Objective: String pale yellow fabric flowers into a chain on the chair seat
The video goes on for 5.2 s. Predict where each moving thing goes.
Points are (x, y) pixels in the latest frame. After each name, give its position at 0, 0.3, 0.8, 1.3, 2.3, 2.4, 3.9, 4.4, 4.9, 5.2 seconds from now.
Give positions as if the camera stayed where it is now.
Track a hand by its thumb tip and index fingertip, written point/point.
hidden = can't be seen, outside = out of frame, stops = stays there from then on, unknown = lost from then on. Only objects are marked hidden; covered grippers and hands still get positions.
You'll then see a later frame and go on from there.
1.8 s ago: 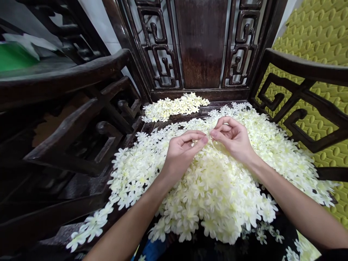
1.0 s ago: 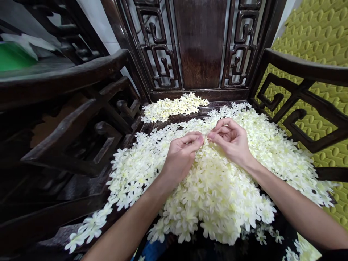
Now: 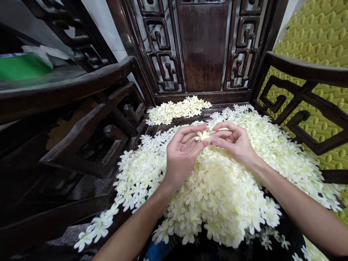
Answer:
left hand: (210, 141)/(203, 130) (207, 140)/(204, 136) (205, 138)/(205, 134) (206, 137)/(206, 133) (205, 139)/(205, 135) (206, 139)/(205, 135) (200, 135)/(200, 133) (206, 138)/(206, 135) stops
right hand: (212, 142)/(213, 131) (211, 143)/(215, 132) (212, 142)/(214, 132) (211, 143)/(216, 132) (212, 144)/(215, 131) (212, 144)/(215, 130) (226, 129)/(230, 125) (212, 145)/(214, 131) (216, 141)/(221, 129) (224, 133)/(227, 125)

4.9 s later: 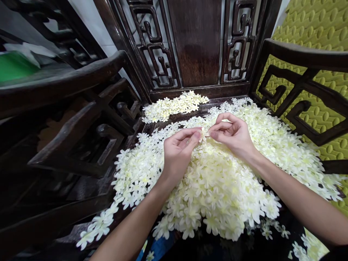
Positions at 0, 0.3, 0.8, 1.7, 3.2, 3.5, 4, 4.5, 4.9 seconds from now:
left hand: (201, 134)/(201, 131) (199, 133)/(199, 130) (202, 133)/(202, 131) (202, 134)/(202, 129) (203, 135)/(203, 130) (203, 135)/(203, 130) (203, 135)/(203, 131) (206, 136)/(207, 136) (200, 133)/(200, 130)
right hand: (212, 136)/(218, 123) (220, 127)/(223, 119) (209, 139)/(211, 123) (210, 136)/(213, 122) (209, 139)/(211, 124) (209, 140)/(210, 124) (209, 139)/(211, 125) (210, 138)/(218, 124) (221, 127)/(222, 120)

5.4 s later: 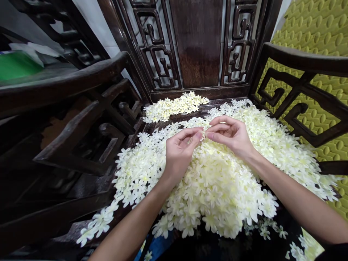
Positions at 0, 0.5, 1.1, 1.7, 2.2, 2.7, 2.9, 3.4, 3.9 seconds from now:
pale yellow fabric flower stack: (204, 134) (204, 134) (204, 134) (204, 134) (204, 135) (178, 139) hidden hidden hidden
pale yellow fabric flower stack: hidden hidden hidden hidden hidden hidden hidden (195, 106) (198, 92)
left hand: (203, 134)/(203, 132) (202, 134)/(203, 132) (203, 134)/(203, 131) (203, 134)/(203, 132) (203, 134)/(204, 133) (172, 122)/(180, 132) (173, 121)/(168, 118) (172, 123)/(158, 117) (175, 123)/(155, 116)
right hand: (208, 140)/(210, 125) (208, 140)/(211, 125) (208, 140)/(210, 125) (208, 140)/(210, 126) (208, 138)/(216, 124) (236, 110)/(233, 111) (223, 100)/(221, 105) (194, 104)/(197, 102) (195, 91)/(199, 90)

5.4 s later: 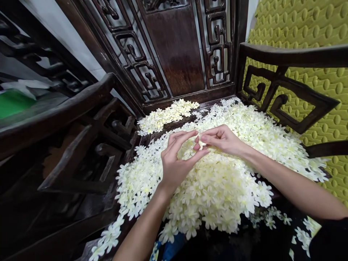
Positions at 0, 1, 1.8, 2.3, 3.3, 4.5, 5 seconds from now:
pale yellow fabric flower stack: (198, 138) (186, 143) (194, 140) stops
left hand: (208, 153)/(197, 131) (196, 144)/(190, 139) (194, 142)/(193, 138) (188, 139)/(189, 139) stops
right hand: (200, 140)/(192, 143) (198, 142)/(194, 141) (199, 141)/(194, 141) (197, 149)/(196, 135) stops

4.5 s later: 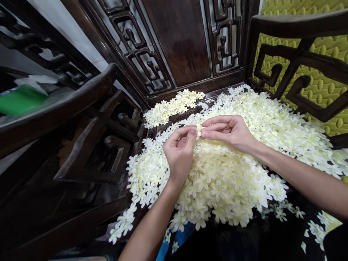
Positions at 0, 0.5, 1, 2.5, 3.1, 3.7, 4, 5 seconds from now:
pale yellow fabric flower stack: (199, 131) (199, 132) (199, 132) (201, 132) (202, 135) (205, 135) (206, 132) (198, 128)
left hand: (196, 129)/(196, 129) (196, 128)/(197, 129) (195, 128)/(196, 129) (198, 130)/(199, 134) (201, 132)/(202, 136) (203, 132)/(205, 134) (202, 130)/(207, 130) (197, 131)/(196, 126)
right hand: (205, 139)/(202, 126) (205, 140)/(201, 126) (204, 140)/(202, 126) (207, 139)/(209, 127) (207, 140)/(213, 124) (209, 134)/(216, 124) (209, 130)/(217, 121) (213, 123)/(216, 115)

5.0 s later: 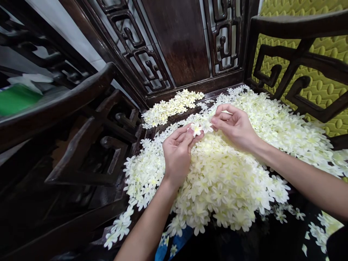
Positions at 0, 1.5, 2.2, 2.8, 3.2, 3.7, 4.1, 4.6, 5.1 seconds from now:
right hand: (213, 123)/(216, 115) (207, 135)/(206, 121) stops

